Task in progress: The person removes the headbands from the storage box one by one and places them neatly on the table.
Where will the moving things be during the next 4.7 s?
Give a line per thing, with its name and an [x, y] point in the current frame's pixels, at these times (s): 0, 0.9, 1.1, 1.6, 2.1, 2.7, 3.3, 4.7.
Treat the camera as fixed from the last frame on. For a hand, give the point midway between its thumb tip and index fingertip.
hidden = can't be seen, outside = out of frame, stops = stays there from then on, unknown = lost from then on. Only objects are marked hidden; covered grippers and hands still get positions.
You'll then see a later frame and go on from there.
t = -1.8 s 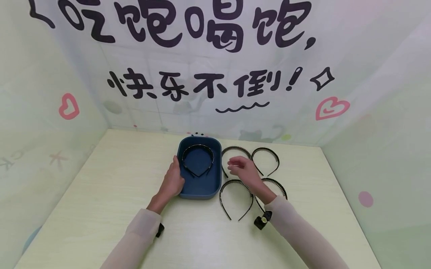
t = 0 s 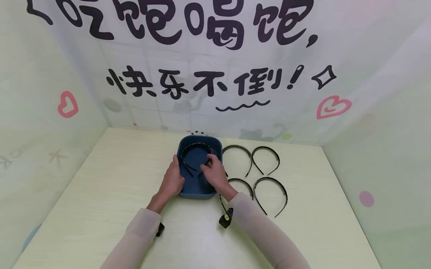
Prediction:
black toothed headband: [197, 157] [195, 157] [194, 158] [193, 159] [195, 157] [197, 156] [206, 155] [258, 153]
right hand: [199, 159] [199, 157] [199, 157] [197, 160] [200, 158] [204, 155] [214, 152] [266, 149]

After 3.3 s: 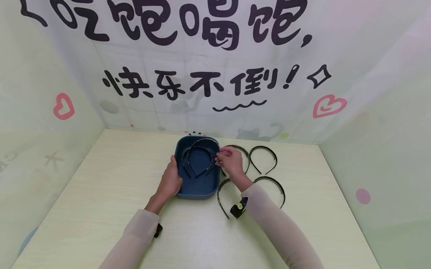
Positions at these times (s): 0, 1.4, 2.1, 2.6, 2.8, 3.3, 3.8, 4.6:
black toothed headband: [203, 155] [255, 153] [274, 154] [288, 158] [291, 161] stops
right hand: [212, 152] [263, 148] [281, 153] [293, 158] [297, 159] [299, 162] stops

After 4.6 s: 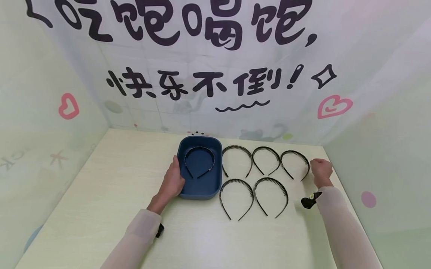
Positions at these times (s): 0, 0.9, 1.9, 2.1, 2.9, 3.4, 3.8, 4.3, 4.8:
right hand: [305, 161] [265, 147] [215, 152] [208, 155] [201, 157] [201, 155] [200, 153] [200, 157] [207, 156]

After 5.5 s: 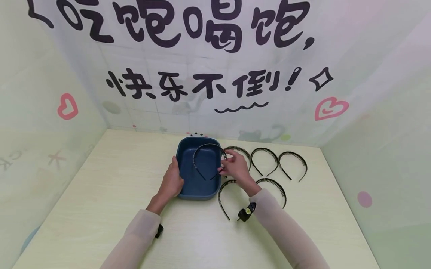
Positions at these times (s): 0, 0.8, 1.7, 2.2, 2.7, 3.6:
black toothed headband: [209, 161] [230, 168] [258, 176] [275, 180] [292, 185] [307, 198]
right hand: [218, 156] [237, 164] [266, 173] [283, 178] [299, 184] [315, 197]

